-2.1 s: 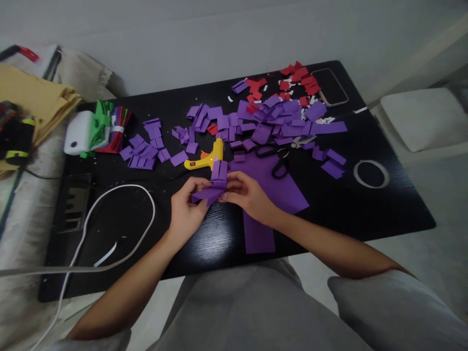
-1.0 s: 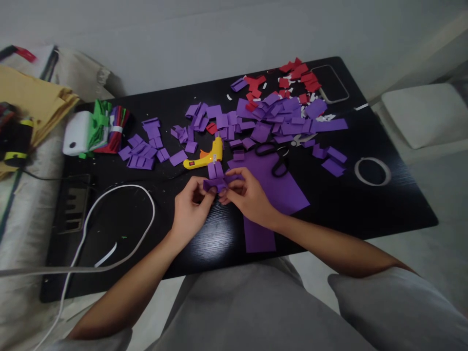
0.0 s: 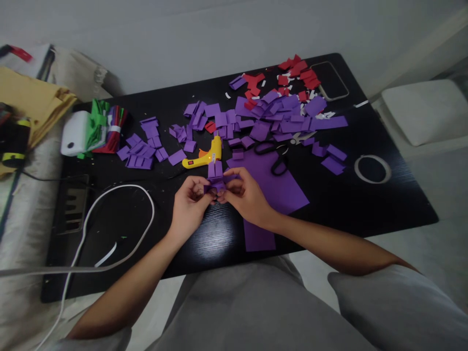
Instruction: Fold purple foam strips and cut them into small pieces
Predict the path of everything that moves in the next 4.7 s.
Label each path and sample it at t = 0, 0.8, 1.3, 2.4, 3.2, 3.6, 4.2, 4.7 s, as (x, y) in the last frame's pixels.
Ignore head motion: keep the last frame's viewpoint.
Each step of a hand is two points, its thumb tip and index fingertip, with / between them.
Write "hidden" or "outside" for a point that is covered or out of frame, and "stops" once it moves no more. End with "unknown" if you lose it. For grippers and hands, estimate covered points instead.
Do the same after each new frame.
folded purple foam strip: (216, 179) (216, 180) (216, 180) (216, 183) (217, 185) (218, 186) (219, 187) (222, 192)
left hand: (217, 190)/(208, 186) (215, 190)/(206, 186) (217, 192)/(210, 186) (215, 192)/(204, 184) (217, 191)/(212, 185) (219, 190)/(215, 193) (218, 190)/(217, 193) (218, 191)/(218, 198)
right hand: (218, 193)/(225, 177) (217, 194)/(222, 183) (217, 192)/(222, 184) (216, 192)/(225, 178) (215, 192)/(219, 191) (217, 188)/(218, 190) (216, 188)/(223, 192) (215, 191)/(226, 194)

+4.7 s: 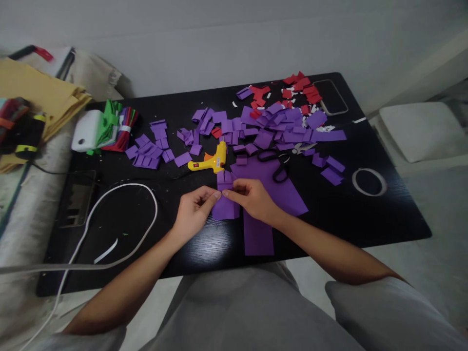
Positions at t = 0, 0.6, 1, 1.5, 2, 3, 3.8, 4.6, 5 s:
folded purple foam strip: (225, 195) (219, 190) (216, 187) (218, 190) (224, 190) (226, 189) (216, 206) (219, 208) (219, 208)
left hand: (222, 194)/(221, 200) (221, 191)/(215, 199) (217, 188)/(211, 197) (218, 191)/(213, 197) (222, 194)/(219, 198) (222, 194)/(216, 194) (222, 202)/(218, 199) (212, 195)/(217, 197) (218, 197)/(216, 193)
right hand: (219, 194)/(229, 198) (222, 191)/(224, 191) (226, 189)/(228, 191) (223, 191)/(224, 191) (222, 190)/(227, 192) (223, 193)/(226, 188) (223, 203)/(225, 199) (222, 199)/(228, 200) (220, 206)/(226, 196)

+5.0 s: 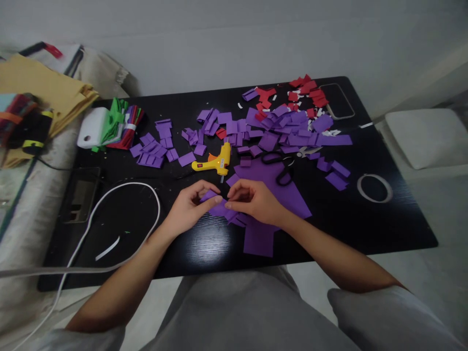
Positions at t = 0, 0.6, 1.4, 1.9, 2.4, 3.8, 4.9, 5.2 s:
folded purple foam strip: (222, 210) (222, 215) (222, 196) (226, 195) (223, 201) (225, 195) (224, 206) (224, 203)
left hand: (221, 198)/(219, 194) (220, 192)/(215, 205) (226, 198)/(221, 197) (223, 197)/(220, 196) (219, 196)/(220, 196) (225, 198)/(217, 198) (220, 199)/(221, 192) (221, 198)/(221, 197)
right hand: (223, 208)/(229, 198) (221, 214)/(224, 210) (226, 202)/(228, 186) (223, 205)/(227, 191) (230, 197)/(225, 195) (223, 201)/(232, 195) (224, 201)/(228, 192) (224, 201)/(225, 193)

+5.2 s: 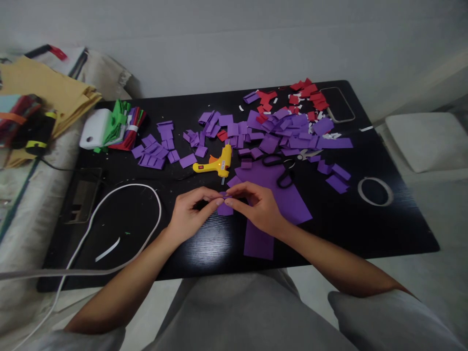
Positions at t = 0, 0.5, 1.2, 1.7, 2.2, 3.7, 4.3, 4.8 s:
folded purple foam strip: (224, 205) (225, 204) (225, 204) (226, 205) (226, 203) (225, 214) (260, 284) (251, 256)
left hand: (221, 200)/(221, 199) (223, 201)/(223, 198) (225, 201)/(223, 199) (224, 200)/(223, 199) (223, 198)/(222, 198) (224, 208)/(225, 203) (281, 174)/(273, 163) (285, 178)/(271, 170)
right hand: (224, 203)/(226, 195) (226, 201)/(225, 197) (226, 199)/(226, 199) (227, 198)/(225, 199) (228, 197)/(226, 197) (228, 211)/(228, 205) (273, 308)/(249, 276) (261, 280)/(246, 252)

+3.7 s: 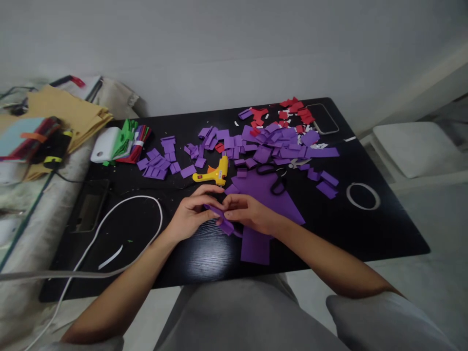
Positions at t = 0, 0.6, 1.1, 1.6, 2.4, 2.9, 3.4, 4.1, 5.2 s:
folded purple foam strip: (222, 219) (252, 281) (244, 255) (233, 257) (282, 185) (284, 167) (253, 169) (244, 184) (239, 182)
black-handled scissors: (283, 171) (283, 171) (283, 171) (240, 189) (243, 181) (229, 177) (213, 185) (218, 195) (215, 196)
left hand: (221, 214)/(222, 209) (274, 182)/(267, 172) (278, 185)/(265, 178) (242, 206)/(239, 206) (245, 199)/(233, 201) (229, 197)/(222, 195) (204, 204)/(201, 193) (203, 206)/(203, 198) (207, 208)/(199, 212)
right hand: (224, 216)/(225, 210) (263, 302)/(243, 274) (253, 276)/(240, 253) (240, 275)/(229, 256) (274, 190)/(277, 185) (276, 169)/(281, 163) (247, 179)/(249, 170) (240, 190)/(241, 183) (242, 187)/(239, 183)

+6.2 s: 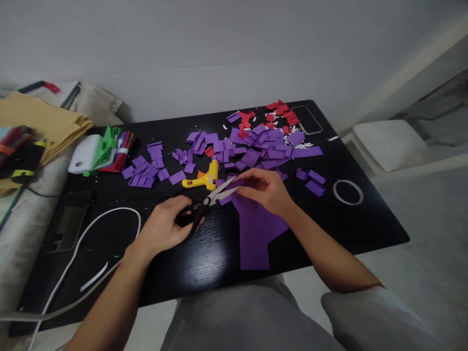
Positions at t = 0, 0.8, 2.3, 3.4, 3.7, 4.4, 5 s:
folded purple foam strip: (235, 185) (232, 192) (231, 191) (224, 199) (217, 199) (218, 201) (223, 191)
black-handled scissors: (208, 201) (209, 204) (209, 202) (191, 189) (178, 188) (190, 194) (184, 187)
left hand: (200, 216)/(191, 216) (197, 216)/(191, 219) (197, 215)/(188, 221) (204, 209)/(197, 212) (212, 211)/(199, 204) (209, 212)/(197, 212) (199, 205)/(194, 205)
right hand: (233, 191)/(234, 182) (233, 194)/(233, 185) (233, 195)/(233, 187) (234, 191)/(232, 181) (229, 199)/(235, 191) (220, 207)/(225, 194) (225, 194)/(230, 187)

